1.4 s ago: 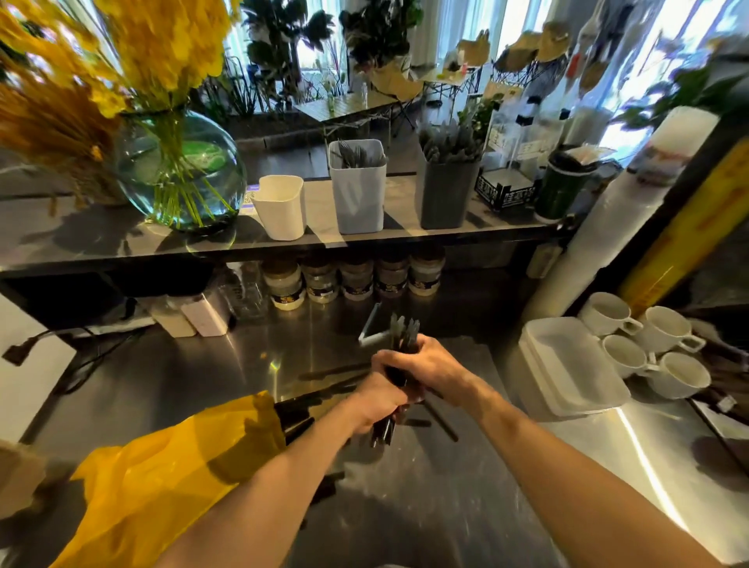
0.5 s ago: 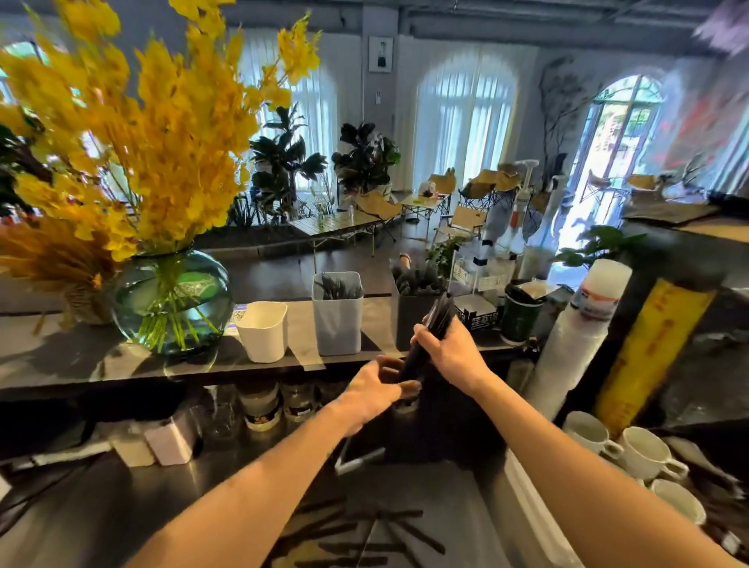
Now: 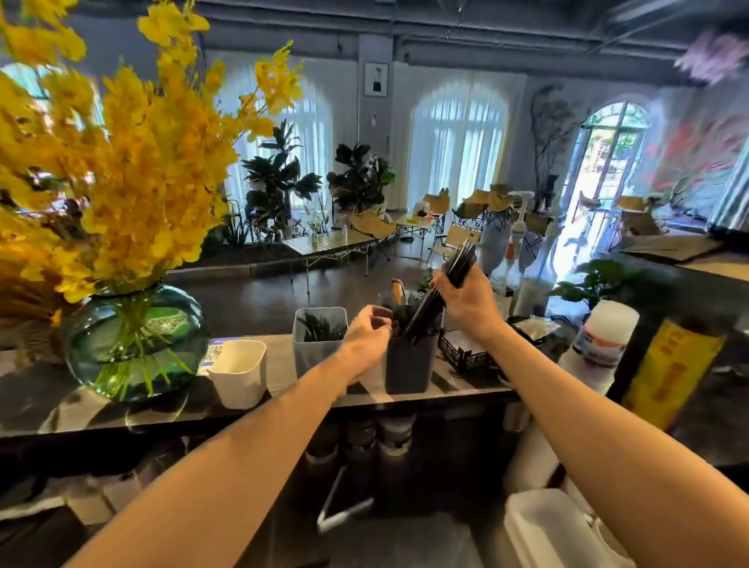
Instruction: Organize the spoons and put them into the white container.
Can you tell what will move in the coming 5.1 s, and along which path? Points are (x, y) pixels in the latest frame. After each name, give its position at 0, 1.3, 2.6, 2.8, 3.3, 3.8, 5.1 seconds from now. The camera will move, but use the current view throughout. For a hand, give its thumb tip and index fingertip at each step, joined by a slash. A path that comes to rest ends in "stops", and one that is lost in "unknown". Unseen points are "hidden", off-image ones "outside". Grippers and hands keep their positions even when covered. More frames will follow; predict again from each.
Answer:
bundle of black plastic knives: (439, 294) (411, 305) hidden hidden hidden hidden hidden
left hand: (384, 330)/(391, 317) (412, 306)/(407, 287) (407, 311)/(404, 290) (405, 313)/(405, 287) (406, 375)/(410, 335) outside/(386, 539) outside
right hand: (434, 269)/(441, 273) (418, 278)/(416, 267) (408, 305)/(405, 291) (410, 303)/(409, 290) (433, 353)/(433, 327) outside/(416, 533) outside

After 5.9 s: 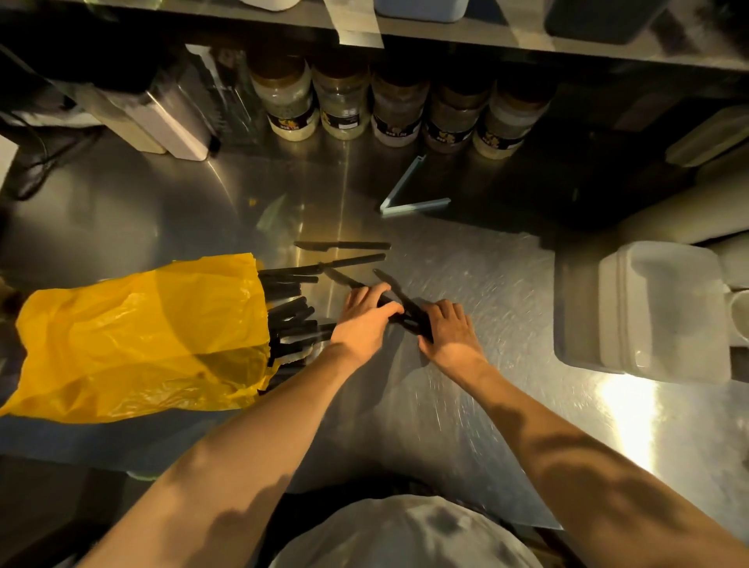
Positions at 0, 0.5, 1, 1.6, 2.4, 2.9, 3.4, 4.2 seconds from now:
small bunch of black plastic knives: (398, 310) (403, 317) (403, 318) (404, 315) (441, 334) (430, 329) (420, 338) (379, 370)
left hand: (380, 322)/(400, 307) (390, 326)/(396, 312) (392, 325)/(392, 313) (383, 324)/(386, 303) (383, 317)/(394, 304) (408, 326)/(411, 328) (403, 324)/(376, 293) (349, 282)/(369, 284)
right hand: (417, 337)/(422, 302) (422, 349)/(426, 317) (427, 339)/(426, 318) (425, 340)/(422, 321) (449, 350)/(449, 339) (435, 346)/(440, 339) (425, 356)/(432, 352) (354, 359)/(360, 372)

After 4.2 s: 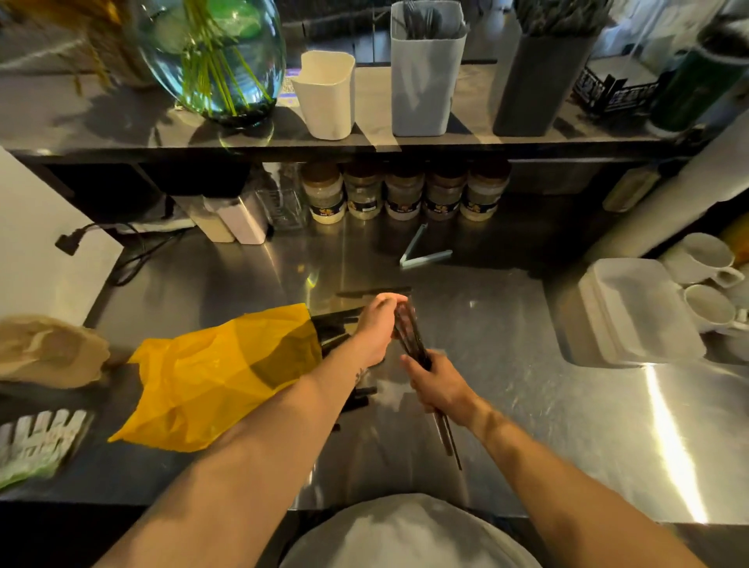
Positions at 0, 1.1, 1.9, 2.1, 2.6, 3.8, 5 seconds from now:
small bunch of black plastic knives: (424, 364) (412, 334) (389, 352) (389, 351) (363, 287) (442, 251) outside
left hand: (391, 301)/(406, 300) (419, 353)/(419, 356) (413, 364)/(396, 376) (414, 359)/(403, 374) (385, 272)/(379, 303) (461, 286)/(453, 276) (543, 8)/outside
right hand: (403, 356)/(408, 368) (410, 287)/(399, 312) (393, 285)/(386, 298) (395, 283)/(385, 301) (433, 320)/(401, 324) (434, 240)/(437, 247) outside

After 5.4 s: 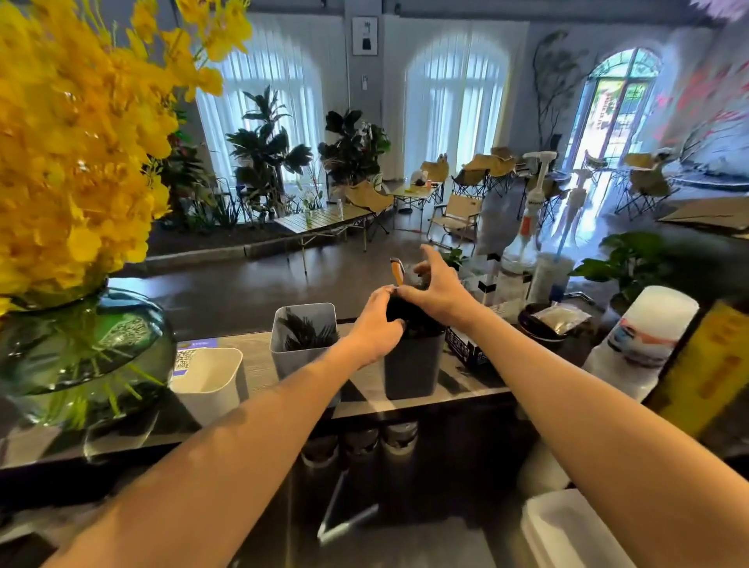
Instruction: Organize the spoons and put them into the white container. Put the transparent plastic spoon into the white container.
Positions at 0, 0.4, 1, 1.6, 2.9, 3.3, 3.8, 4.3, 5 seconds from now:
left hand: (399, 324)/(394, 291) (400, 325)/(391, 286) (340, 432)/(336, 378) outside outside outside outside outside outside
right hand: (397, 292)/(417, 255) (401, 309)/(399, 296) (372, 398)/(364, 353) outside outside outside outside outside outside

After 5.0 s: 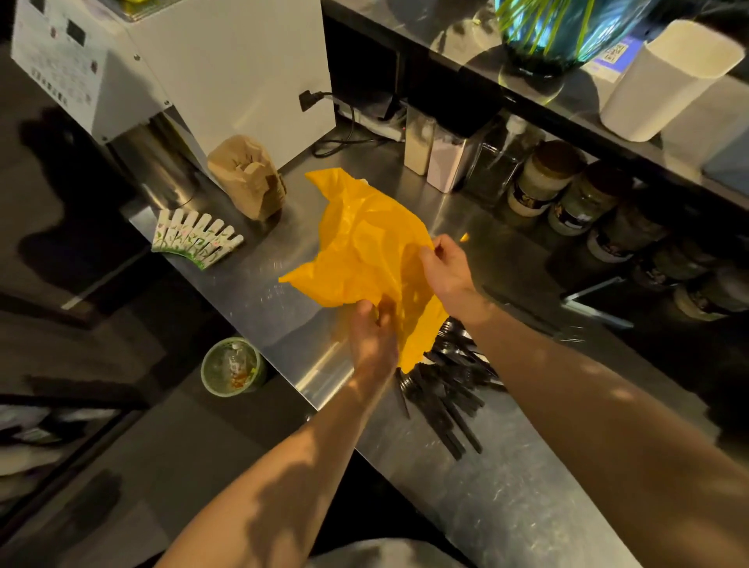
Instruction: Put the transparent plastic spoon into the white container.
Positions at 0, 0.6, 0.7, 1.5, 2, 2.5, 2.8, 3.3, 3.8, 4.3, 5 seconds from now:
yellow plastic bag: (377, 260) (436, 261) (444, 261) (438, 260) (455, 260) (493, 263) (504, 262) (509, 263) (508, 261) (521, 255) (514, 302)
pile of black and clear plastic cutlery: (451, 377) (469, 390) (471, 391) (462, 391) (465, 398) (462, 400) (458, 396) (453, 393) (445, 392) stops
left hand: (386, 300)/(388, 313) (436, 310)/(430, 323) (441, 309)/(433, 323) (424, 372)/(397, 343) (434, 343)/(427, 335) (421, 349)/(422, 344) (407, 351)/(410, 347) (382, 351)/(383, 353) (394, 348)/(402, 352) (393, 348)/(406, 352) (393, 345)/(404, 346)
right hand: (423, 252)/(430, 256) (488, 277)/(480, 274) (493, 279)/(484, 274) (482, 286)/(478, 278) (494, 319)/(505, 308) (514, 333)/(534, 328) (526, 340)/(543, 331) (523, 342)/(541, 332) (520, 342)/(533, 325) (521, 347)/(534, 328) (533, 365)/(549, 348)

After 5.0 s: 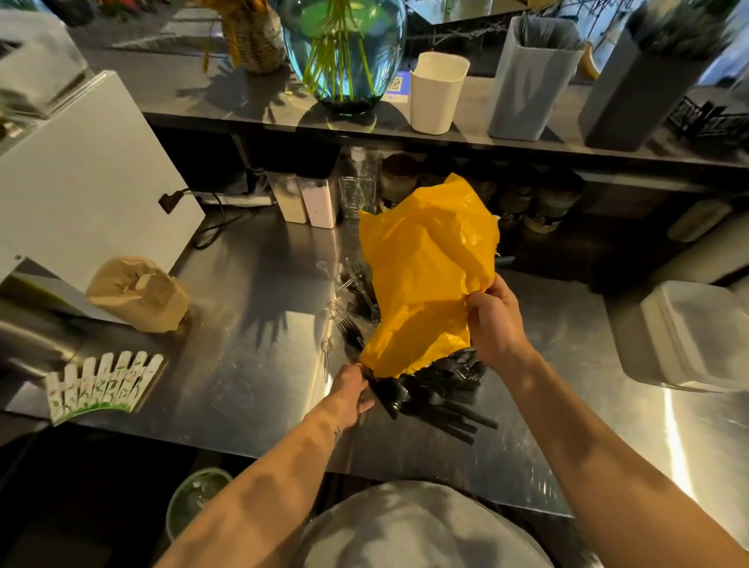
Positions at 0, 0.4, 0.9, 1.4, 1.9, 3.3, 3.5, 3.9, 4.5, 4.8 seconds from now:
yellow plastic bag: (428, 272) (427, 268) (414, 242) (393, 244) (321, 253) (250, 284) stops
pile of black and clear plastic cutlery: (415, 377) (420, 361) (420, 361) (420, 361) (420, 361) (420, 361) (408, 316) (417, 330) stops
left hand: (358, 367)/(367, 364) (356, 358)/(361, 359) (365, 270)/(369, 274) (336, 246)/(335, 220) (301, 239)/(264, 228) (312, 335)/(304, 309) (360, 368)/(369, 334) (409, 419)/(398, 388) (415, 428)/(402, 417) (430, 437)/(414, 410)
right hand: (466, 310)/(469, 290) (464, 302)/(459, 284) (440, 292)/(441, 265) (439, 258)/(442, 252) (354, 229)/(361, 233) (356, 321)/(350, 313) (394, 341)/(384, 328) (447, 406)/(448, 381) (439, 420)/(444, 390) (448, 419)/(450, 395)

